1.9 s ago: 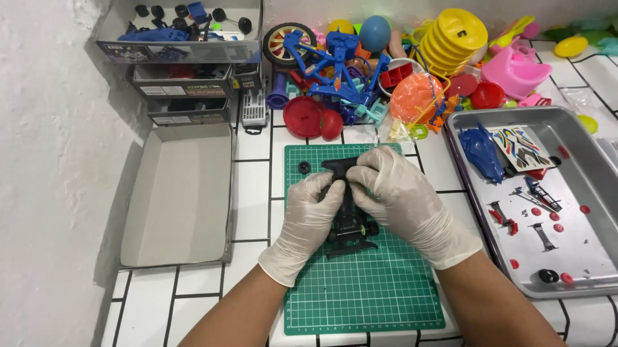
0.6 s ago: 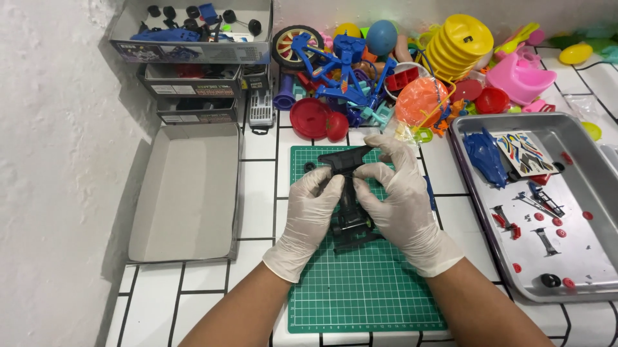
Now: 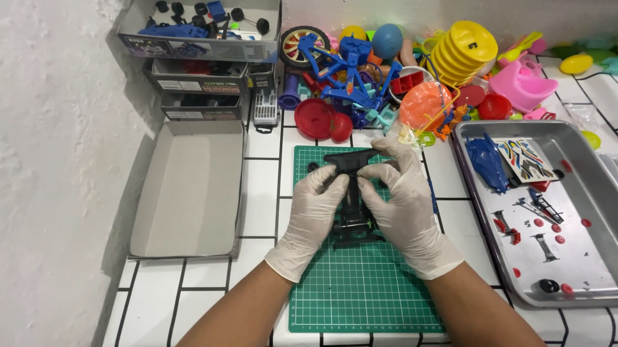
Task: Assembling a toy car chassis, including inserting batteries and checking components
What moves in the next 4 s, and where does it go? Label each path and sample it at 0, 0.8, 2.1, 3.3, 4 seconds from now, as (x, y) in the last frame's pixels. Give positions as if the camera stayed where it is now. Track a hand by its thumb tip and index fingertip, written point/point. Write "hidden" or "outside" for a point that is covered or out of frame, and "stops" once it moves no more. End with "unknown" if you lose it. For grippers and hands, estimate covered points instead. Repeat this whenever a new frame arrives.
left hand: (358, 176)/(360, 172) (344, 177)/(351, 176) (346, 181)/(352, 175) (347, 178)/(351, 176) (347, 173)/(347, 170)

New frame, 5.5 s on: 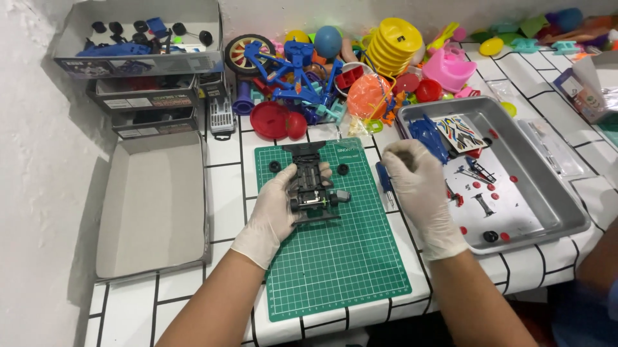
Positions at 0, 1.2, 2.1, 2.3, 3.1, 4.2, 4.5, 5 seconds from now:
black plastic frame piece: (480, 172) (406, 147) (341, 146) (337, 151) hidden hidden hidden hidden
left hand: (302, 159)/(318, 162) (291, 162)/(320, 166) (299, 164)/(303, 153) (301, 165)/(305, 154) (297, 168)/(301, 158) (301, 157)/(306, 160) (305, 150)/(309, 158) (304, 147)/(306, 159)
right hand: (382, 155)/(381, 152) (413, 147)/(406, 133) (323, 158)/(322, 134) (321, 163)/(321, 140) (319, 164)/(312, 148) (320, 166)/(312, 151) (320, 165)/(311, 151) (314, 166)/(308, 155)

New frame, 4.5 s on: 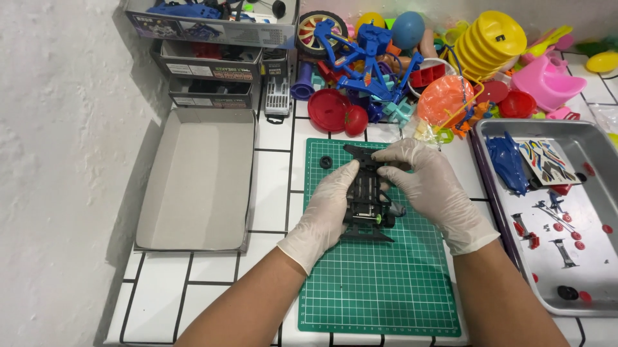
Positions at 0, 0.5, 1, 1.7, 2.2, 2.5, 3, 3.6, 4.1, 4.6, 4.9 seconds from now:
left hand: (373, 155)/(371, 162) (374, 151)/(366, 162) (370, 146)/(363, 160) (367, 146)/(359, 159) (365, 149)/(359, 160) (370, 148)/(362, 160) (374, 148)/(366, 154) (359, 162)/(364, 170) (355, 164)/(360, 176) (360, 166)/(360, 162) (361, 163)/(362, 162)
right hand: (381, 171)/(374, 154) (374, 171)/(370, 158) (377, 174)/(370, 163) (378, 176)/(370, 166) (378, 176)/(370, 167) (379, 174)/(373, 162) (372, 167)/(375, 166) (367, 176)/(370, 180) (369, 175)/(374, 178) (372, 172)/(375, 165) (374, 171)/(376, 168)

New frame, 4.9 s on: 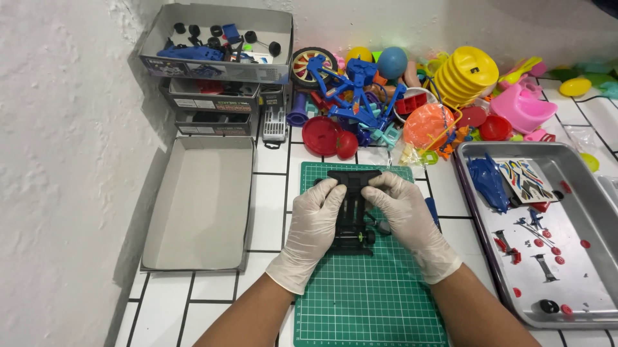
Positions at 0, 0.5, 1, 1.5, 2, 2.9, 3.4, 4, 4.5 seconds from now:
left hand: (347, 185)/(349, 184) (345, 189)/(344, 174) (351, 193)/(347, 180) (340, 182)/(338, 179) (352, 189)/(351, 187) (354, 187)/(361, 190) (343, 183)/(346, 190) (348, 188)/(353, 188) (347, 186)/(354, 186)
right hand: (361, 192)/(363, 189) (362, 200)/(365, 188) (365, 191)/(369, 183) (365, 188)/(377, 160) (361, 202)/(360, 185) (357, 198)/(361, 186) (370, 194)/(361, 182) (356, 199)/(356, 188) (382, 189)/(367, 179)

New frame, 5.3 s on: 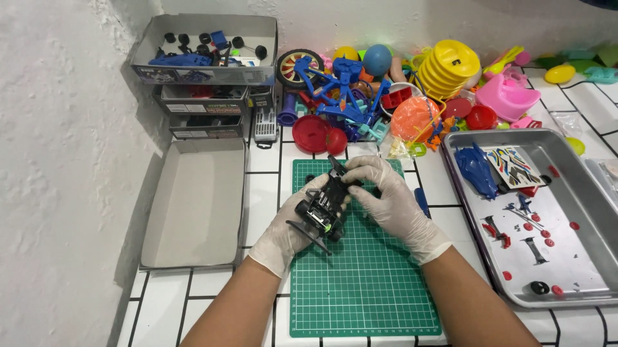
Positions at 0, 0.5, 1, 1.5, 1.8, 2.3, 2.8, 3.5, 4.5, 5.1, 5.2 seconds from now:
black toy car chassis: (326, 203) (332, 209) (330, 208) (328, 210) (326, 211) (324, 210) (320, 197) (331, 188) (336, 194) stops
left hand: (335, 179)/(342, 181) (335, 181)/(342, 184) (329, 182)/(338, 186) (330, 184)/(339, 188) (331, 178)/(339, 188) (330, 181)/(336, 186) (322, 170)/(327, 170) (329, 166)/(337, 168) (326, 175)/(345, 175) (328, 175)/(347, 181) (328, 175)/(348, 182)
right hand: (348, 188)/(342, 178) (343, 192)/(340, 175) (343, 195)/(338, 184) (344, 198)/(336, 190) (346, 201)/(342, 198) (347, 201)/(340, 196) (360, 184)/(353, 179) (348, 197)/(346, 190) (526, 213)/(517, 213) (557, 230)/(534, 215) (545, 220)/(529, 212)

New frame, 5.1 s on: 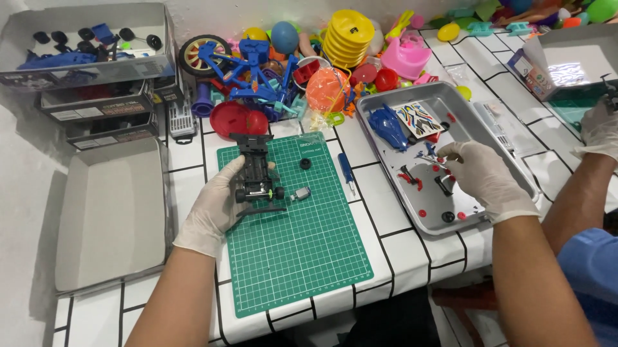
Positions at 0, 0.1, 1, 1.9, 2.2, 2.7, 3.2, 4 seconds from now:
tiny metal part: hidden hidden (434, 151) (317, 160) (279, 143) (288, 142) (282, 141) (260, 176)
left hand: (243, 156)/(267, 159) (244, 155)/(268, 159) (245, 156)/(266, 157) (245, 149)/(257, 152) (241, 151)/(249, 153) (242, 149)/(249, 150) (242, 150)/(249, 151) (255, 152)/(259, 146)
right hand: (455, 166)/(438, 158) (446, 160)/(434, 156) (441, 154)/(435, 151) (319, 160)/(315, 151) (279, 145)/(277, 137) (292, 145)/(286, 136) (288, 143)/(284, 135) (264, 179)/(260, 173)

